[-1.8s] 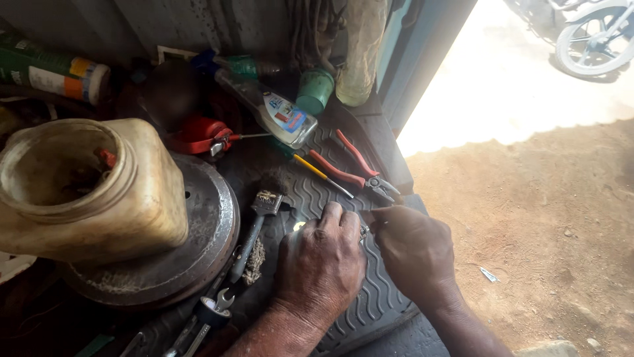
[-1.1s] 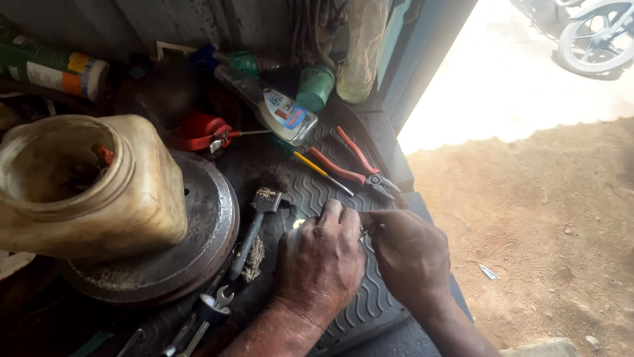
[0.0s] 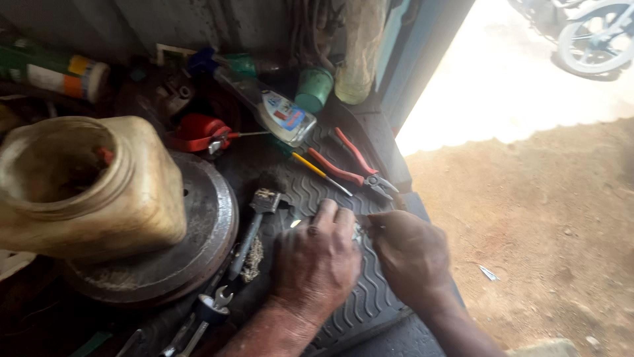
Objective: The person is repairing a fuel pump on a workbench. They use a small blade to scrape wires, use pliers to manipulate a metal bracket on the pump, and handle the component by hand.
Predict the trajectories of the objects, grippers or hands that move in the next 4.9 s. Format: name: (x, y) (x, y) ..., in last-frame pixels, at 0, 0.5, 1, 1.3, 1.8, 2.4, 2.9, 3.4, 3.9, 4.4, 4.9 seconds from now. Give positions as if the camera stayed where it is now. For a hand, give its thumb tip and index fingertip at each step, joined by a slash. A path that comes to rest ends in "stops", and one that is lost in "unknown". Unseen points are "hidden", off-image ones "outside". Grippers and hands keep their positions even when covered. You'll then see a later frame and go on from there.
silver cylindrical fuel pump with bracket: (355, 233) (328, 269) (325, 251) (328, 251) (329, 256) (329, 259) (328, 255) (333, 214) (350, 255) (344, 218) (347, 221)
small flat metal blade: (363, 220) (386, 232) (358, 197) (335, 203) (349, 200) (347, 201) (337, 199) (397, 212) (405, 241) (392, 241) (377, 247)
left hand: (350, 242)/(343, 231) (334, 239)/(321, 241) (328, 213)/(317, 218) (325, 214)/(317, 217) (332, 219)/(318, 221) (330, 219)/(321, 222) (329, 219)/(319, 221) (342, 246)/(337, 221) (362, 299)/(366, 270) (355, 258)/(345, 208) (357, 255)/(350, 209)
right hand: (374, 224)/(370, 220) (395, 240)/(389, 230) (371, 210)/(366, 205) (352, 209)/(349, 203) (364, 209)/(361, 203) (359, 202)/(358, 206) (356, 208)/(353, 203) (403, 225)/(403, 226) (413, 250)/(416, 246) (405, 254)/(403, 247) (374, 253)/(376, 240)

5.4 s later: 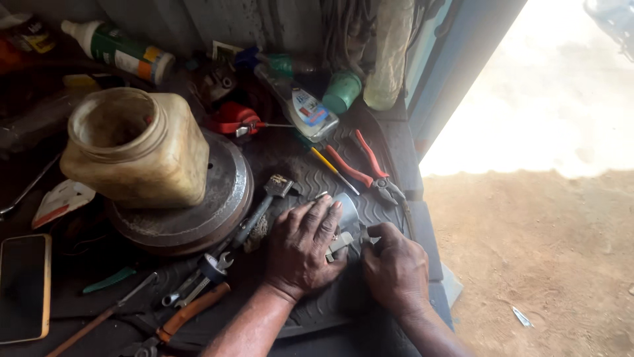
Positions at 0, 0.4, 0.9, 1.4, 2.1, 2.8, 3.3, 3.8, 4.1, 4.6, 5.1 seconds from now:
silver cylindrical fuel pump with bracket: (344, 216) (342, 212) (343, 213) (345, 208) (345, 211) (328, 215) stops
small flat metal blade: (368, 239) (370, 236) (361, 239) (369, 231) (371, 227) (375, 228) (344, 241) (341, 242) (345, 242) (330, 253) (329, 240)
left hand: (343, 243)/(339, 199) (340, 242)/(338, 199) (341, 240)/(337, 197) (340, 239)/(337, 197) (341, 245)/(336, 201) (312, 322)/(303, 264) (298, 273)/(272, 213) (302, 265)/(279, 202) stops
right hand: (366, 241)/(371, 232) (367, 237)/(374, 231) (360, 238)/(367, 232) (366, 235)/(373, 226) (372, 237)/(381, 227) (378, 241)/(379, 224) (356, 257)/(349, 248) (347, 255)/(341, 249) (352, 254)/(346, 250) (336, 262)/(332, 256) (339, 252)/(335, 247)

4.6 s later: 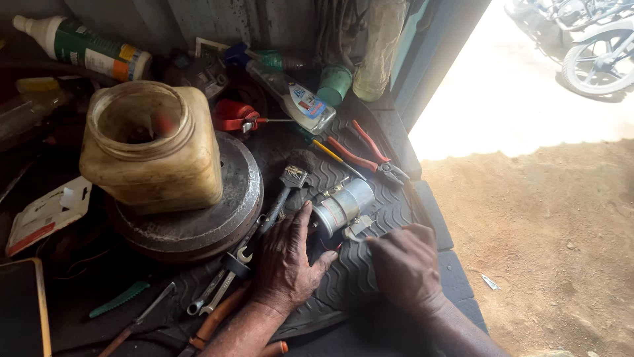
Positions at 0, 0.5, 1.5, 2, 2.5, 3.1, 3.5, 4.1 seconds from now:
small flat metal blade: (364, 239) (360, 228) (361, 229) (366, 229) (358, 234) (374, 226) (367, 222) (375, 225)
right hand: (371, 247)/(367, 242) (370, 237)/(368, 233) (371, 239)/(365, 233) (375, 238)/(371, 238) (367, 243)/(363, 240) (383, 234)/(382, 233) stops

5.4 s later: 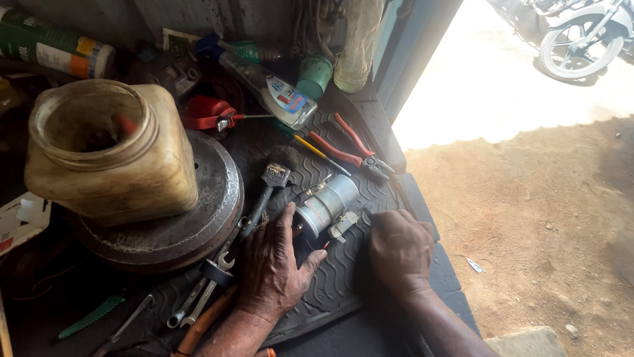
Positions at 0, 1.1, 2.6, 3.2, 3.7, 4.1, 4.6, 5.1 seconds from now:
silver cylindrical fuel pump with bracket: (326, 203) (327, 204) (317, 206) (337, 224) (336, 230) stops
small flat metal blade: (369, 215) (369, 211) (371, 204) (385, 209) (357, 231) (357, 217) stops
left hand: (324, 255)/(290, 202) (324, 256)/(289, 203) (334, 230)/(290, 201) (331, 202)/(325, 177) (323, 204)/(322, 182) (329, 203)/(324, 186) (327, 200)/(326, 191) (329, 204)/(327, 195)
right hand: (378, 223)/(375, 230) (376, 219)/(377, 229) (380, 212)/(381, 210) (389, 220)/(388, 209) (366, 233)/(365, 230) (371, 224)/(371, 221) (369, 223)/(368, 219) (367, 222)/(364, 222)

